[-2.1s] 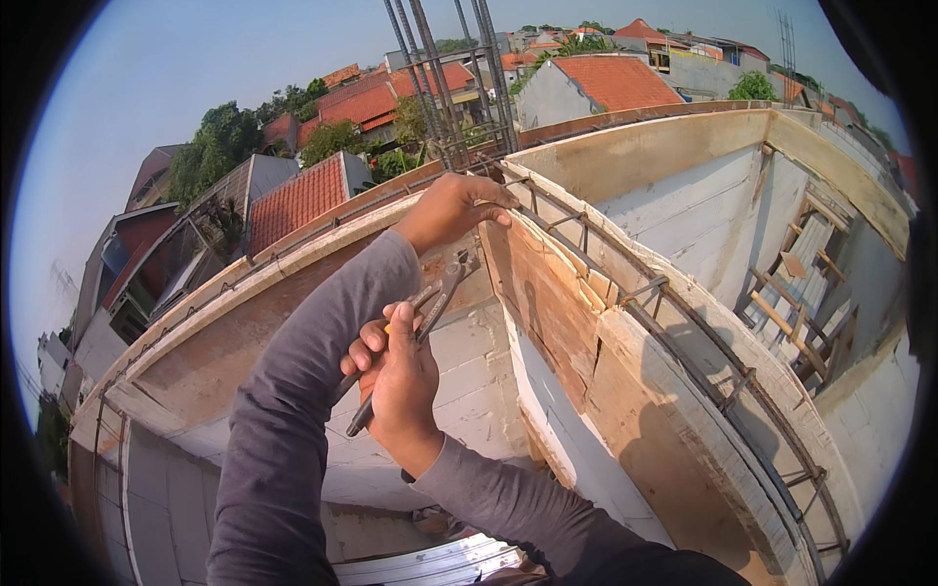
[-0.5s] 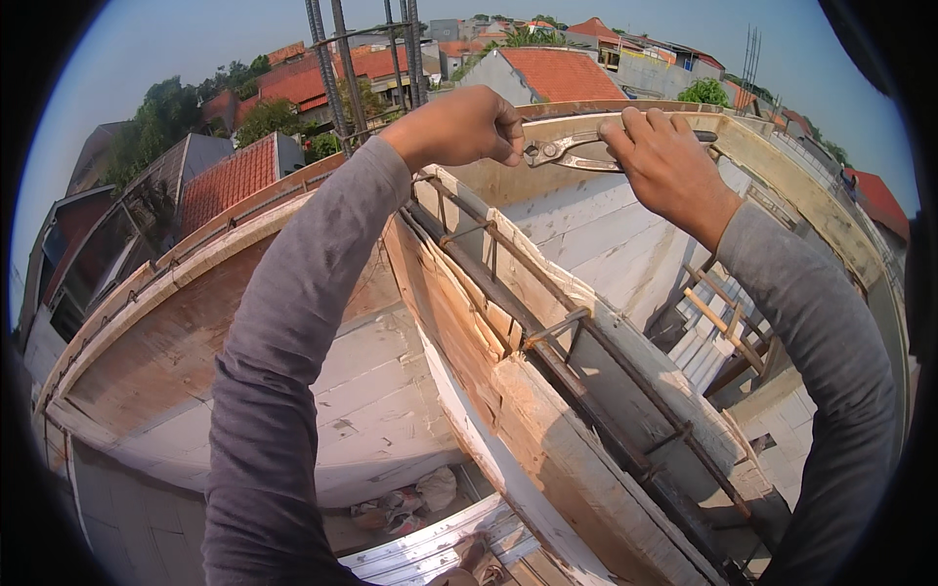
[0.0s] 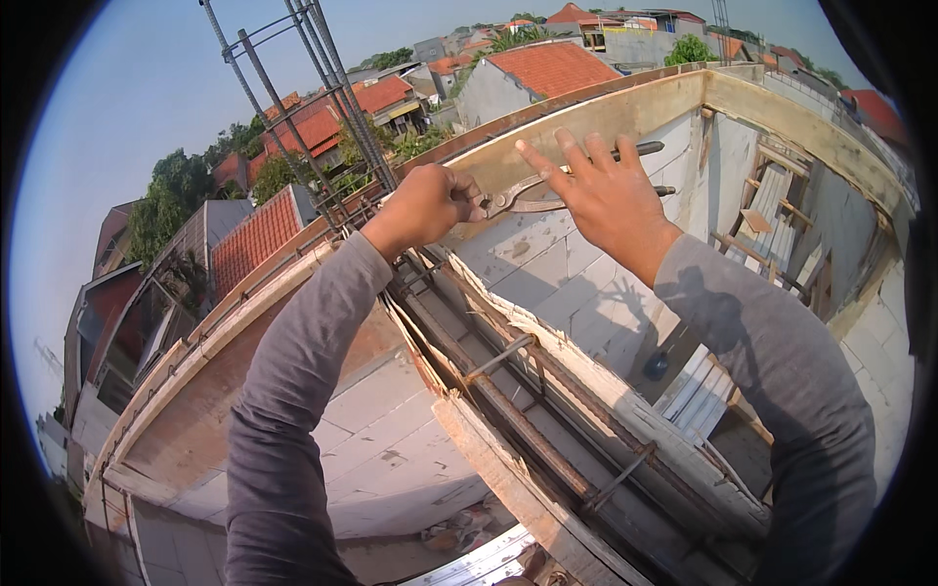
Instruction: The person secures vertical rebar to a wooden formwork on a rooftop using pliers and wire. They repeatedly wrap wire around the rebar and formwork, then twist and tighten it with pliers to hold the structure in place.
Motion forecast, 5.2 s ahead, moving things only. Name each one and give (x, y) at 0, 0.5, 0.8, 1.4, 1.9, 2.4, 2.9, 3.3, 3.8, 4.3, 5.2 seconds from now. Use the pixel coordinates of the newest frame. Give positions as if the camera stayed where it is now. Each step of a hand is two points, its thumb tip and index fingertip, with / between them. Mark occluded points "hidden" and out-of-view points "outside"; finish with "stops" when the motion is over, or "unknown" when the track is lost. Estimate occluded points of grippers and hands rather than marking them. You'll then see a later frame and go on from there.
metal pliers with black and yellow handles: (564, 188) (549, 166) (557, 154) (615, 171) (532, 241) (517, 266) (524, 267) (555, 242) (520, 251) (551, 240) (518, 271)
left hand: (471, 216)/(467, 208) (460, 186)/(461, 186) (447, 173)/(455, 174) (463, 216)/(461, 214) (455, 246)/(452, 241) (454, 248)/(450, 240) (447, 249)/(444, 241) (449, 253)/(447, 241) (463, 249)/(451, 242) (461, 251)/(448, 243) (461, 254)/(441, 244)
right hand: (577, 186)/(520, 144) (582, 157)/(525, 115) (583, 153)/(549, 117) (605, 181)/(608, 181) (539, 276)/(541, 260) (521, 295)/(525, 253) (533, 286)/(537, 246) (534, 268)/(539, 239) (531, 264)/(524, 258) (538, 262)/(538, 262) (540, 280)/(547, 288)

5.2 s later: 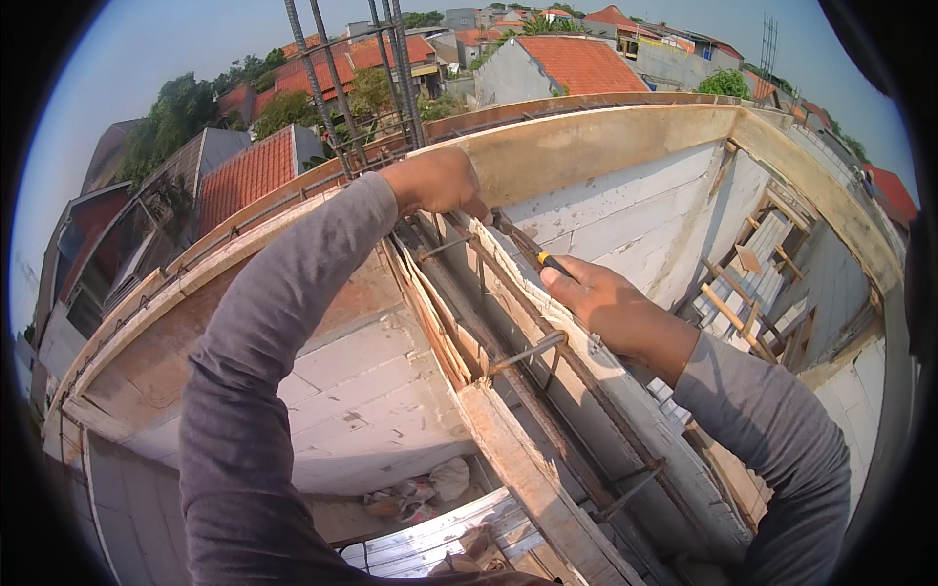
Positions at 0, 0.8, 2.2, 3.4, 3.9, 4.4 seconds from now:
metal pliers with black and yellow handles: (542, 258) (599, 255) (581, 248) (543, 231) (568, 233) (584, 239)
left hand: (485, 227)/(464, 211) (490, 209)/(457, 206) (485, 222)/(478, 213) (478, 209)/(466, 211) (476, 211)/(465, 210) (492, 215)/(490, 211)
right hand: (565, 272)/(566, 281) (603, 245)/(597, 263) (581, 254)/(573, 260) (556, 242)/(558, 228) (571, 240)/(566, 233) (583, 249)/(578, 244)

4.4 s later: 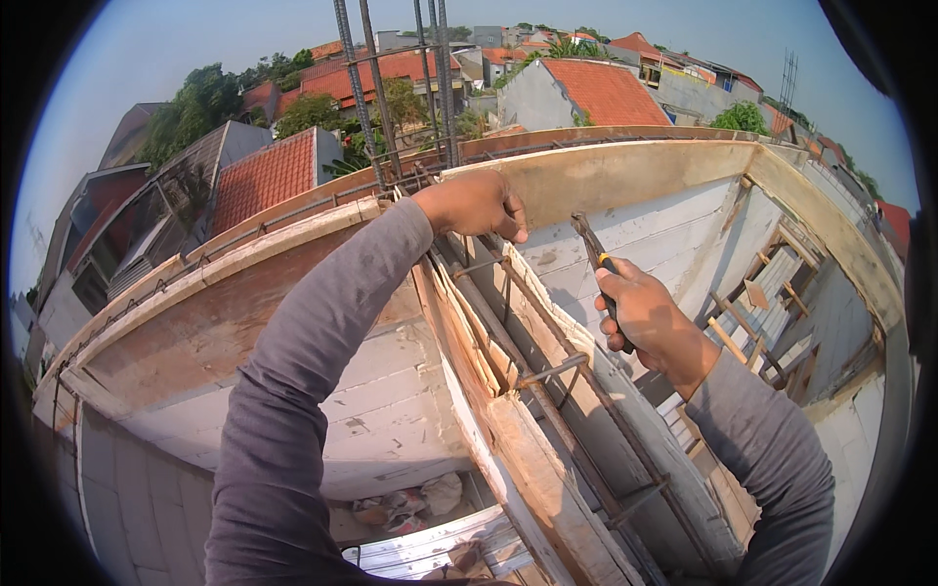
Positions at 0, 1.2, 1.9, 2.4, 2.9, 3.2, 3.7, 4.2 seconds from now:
metal pliers with black and yellow handles: (604, 268) (603, 268) (606, 241) (622, 238) (603, 249) (626, 256) (594, 265) (624, 252)
left hand: (520, 240)/(517, 235) (508, 223)/(502, 218) (501, 228)/(490, 227) (500, 226)/(489, 225) (558, 199)/(547, 195) (530, 245)/(528, 240) (520, 245)/(510, 236) (515, 251)/(508, 240)
right hand: (603, 278)/(597, 272) (604, 279)/(595, 282) (582, 271)/(574, 261) (605, 253)/(597, 246) (607, 257)/(597, 254) (623, 264)/(616, 259) (593, 287)/(586, 271) (615, 278)/(609, 264)

